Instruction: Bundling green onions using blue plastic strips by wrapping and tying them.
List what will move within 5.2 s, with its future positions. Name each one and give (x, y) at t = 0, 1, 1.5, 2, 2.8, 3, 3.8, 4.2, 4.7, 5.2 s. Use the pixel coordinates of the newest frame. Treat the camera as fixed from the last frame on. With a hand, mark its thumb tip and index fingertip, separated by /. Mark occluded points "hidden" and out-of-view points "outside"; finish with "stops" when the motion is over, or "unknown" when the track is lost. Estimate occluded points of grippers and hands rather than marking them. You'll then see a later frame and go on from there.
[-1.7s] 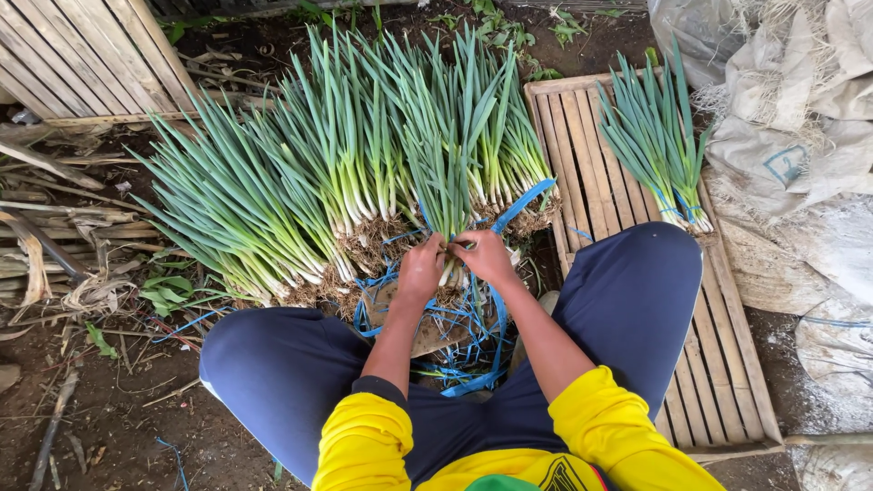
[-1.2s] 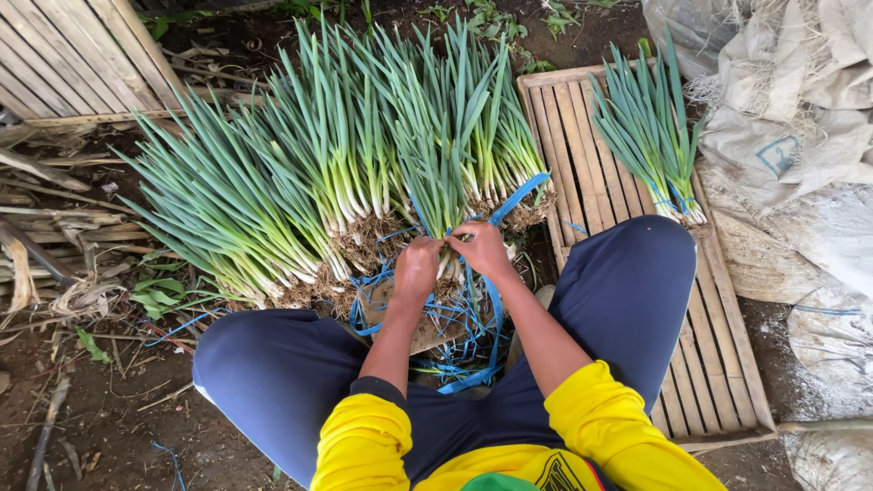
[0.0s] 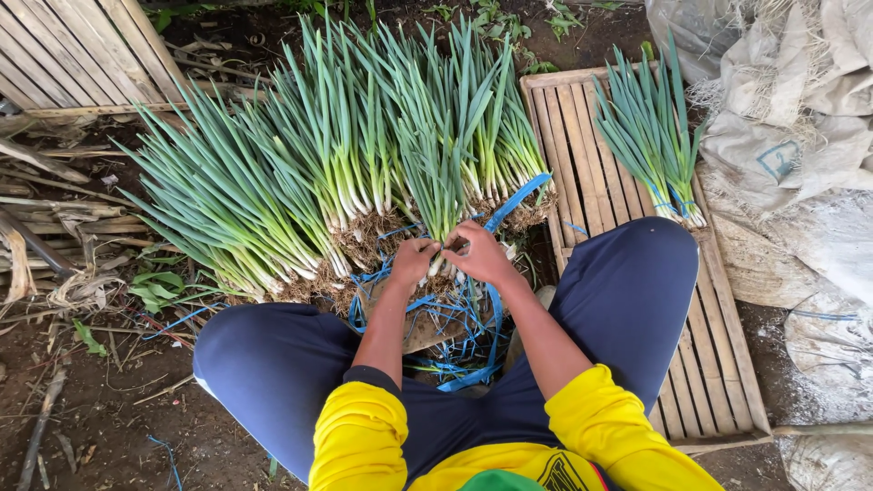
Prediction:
left hand: (437, 245)/(439, 246) (438, 250)/(440, 253) (441, 247)/(443, 250) (439, 245)/(442, 249) (439, 248)/(439, 250) (437, 248)/(439, 251) (438, 251)/(437, 252) (441, 256)/(441, 256) (425, 262)/(431, 257) (424, 254)/(432, 250)
right hand: (447, 249)/(448, 243) (455, 234)/(461, 246) (442, 254)/(448, 254) (442, 253)/(449, 252) (445, 255)/(447, 247) (444, 249)/(449, 245) (445, 259)/(446, 249) (453, 258)/(449, 258) (457, 264)/(455, 262) (460, 252)/(455, 252)

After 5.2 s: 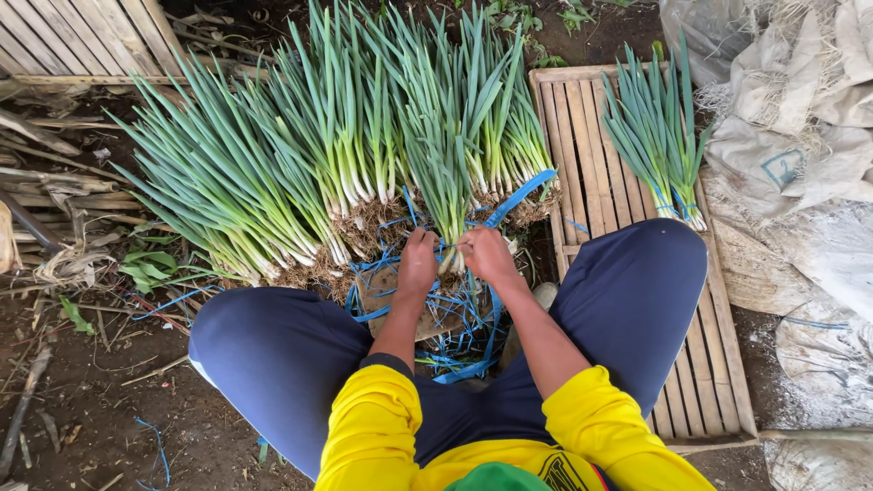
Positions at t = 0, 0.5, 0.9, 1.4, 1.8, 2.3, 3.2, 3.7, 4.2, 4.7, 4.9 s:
thin blue plastic strip: (442, 245) (442, 233) (439, 231) (440, 234) (440, 231) (444, 226) (444, 234) (448, 241) (447, 242) (449, 247) (449, 249)
left hand: (427, 247)/(435, 243) (429, 234)/(435, 237) (430, 232)/(434, 236) (426, 237)/(430, 233) (424, 233)/(431, 233) (431, 226)/(438, 227) (439, 230)/(441, 232) (444, 236)/(441, 233) (445, 239)/(442, 227) (452, 248)/(447, 236) (452, 249)/(449, 242)
right hand: (463, 246)/(458, 246) (453, 228)/(449, 225) (448, 228)/(443, 227) (448, 231)/(442, 229) (452, 223)/(447, 225) (458, 221)/(456, 220) (452, 230)/(452, 225) (455, 239)/(452, 234) (454, 241)/(449, 238) (458, 245)/(465, 239) (459, 246)/(465, 242)

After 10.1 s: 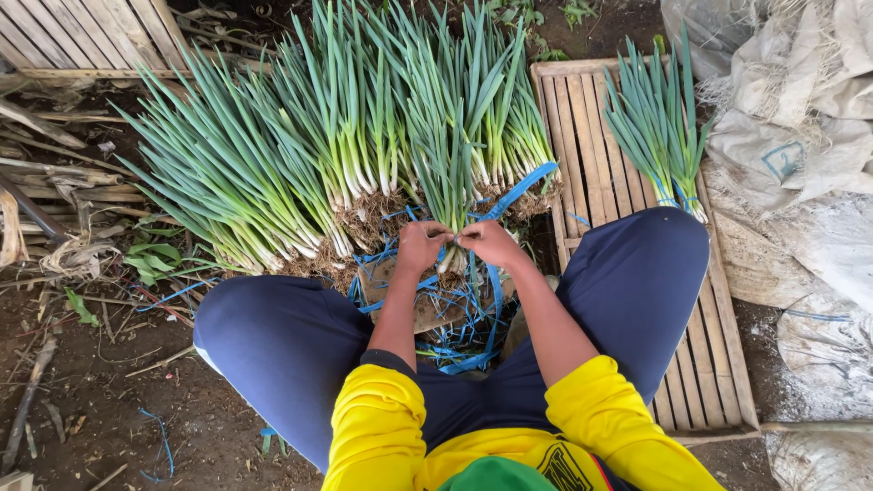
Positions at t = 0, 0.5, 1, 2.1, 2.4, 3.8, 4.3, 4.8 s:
left hand: (446, 236)/(448, 233) (444, 233)/(446, 231) (440, 233)/(444, 231) (445, 234)/(447, 224) (440, 229)/(445, 227) (432, 219)/(435, 223) stops

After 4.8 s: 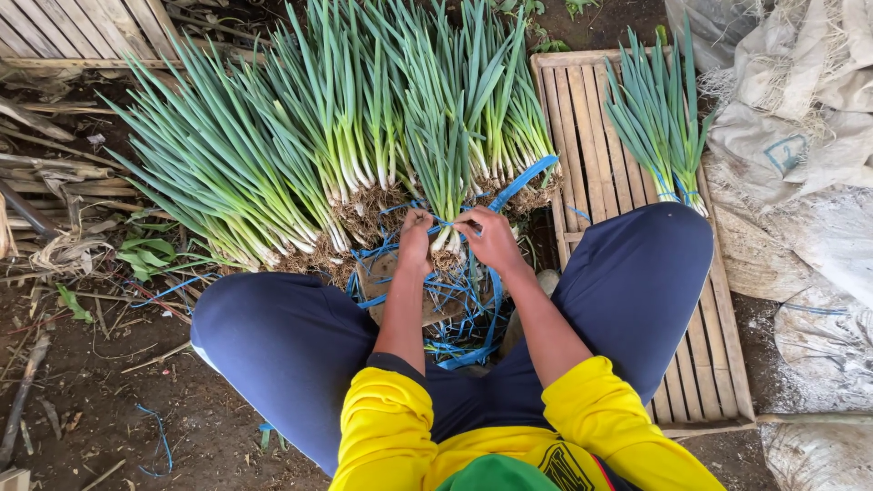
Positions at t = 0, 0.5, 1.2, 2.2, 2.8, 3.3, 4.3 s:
bunch of green onions: (441, 164) (438, 163) (446, 164) (407, 147) (517, 13) (610, 25) (574, 110)
thin blue plastic strip: (446, 224) (447, 223) (450, 236) hidden hidden hidden (566, 181)
left hand: (431, 214)/(435, 216) (422, 223)/(427, 223) (427, 220)/(429, 223) (415, 135)/(398, 166) (446, 95)/(424, 90) (465, 156)/(455, 139) (475, 160)/(466, 147)
right hand: (458, 221)/(454, 216) (463, 220)/(461, 219) (444, 237)/(463, 233) (470, 213)/(471, 183) (521, 124)/(543, 99) (607, 101)/(629, 80) (553, 193)/(576, 169)

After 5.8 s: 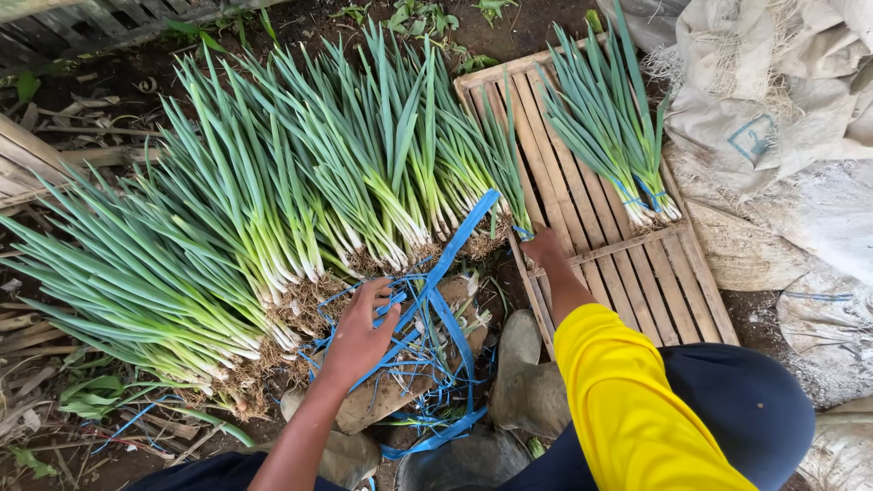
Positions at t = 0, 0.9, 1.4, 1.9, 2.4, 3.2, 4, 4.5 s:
bunch of green onions: (505, 169) (503, 203) stops
thin blue plastic strip: (521, 232) (528, 257) stops
thin blue plastic strip: hidden (428, 299) (425, 318) (424, 312) (392, 291) (346, 312) (387, 289) (377, 309)
left hand: (396, 306)/(387, 283) (327, 336)/(323, 301) (287, 368)/(282, 334) (299, 370)/(295, 337) (309, 364)/(302, 335) (356, 357)/(355, 349) (384, 358)/(381, 345) (374, 340)/(380, 330)
right hand: (521, 245)/(532, 223) (424, 285)/(423, 281) (422, 314)/(430, 305) (422, 313)/(426, 311) (391, 312)/(395, 300) (341, 335)/(346, 326) (387, 278)/(385, 277) (375, 319)/(374, 320)

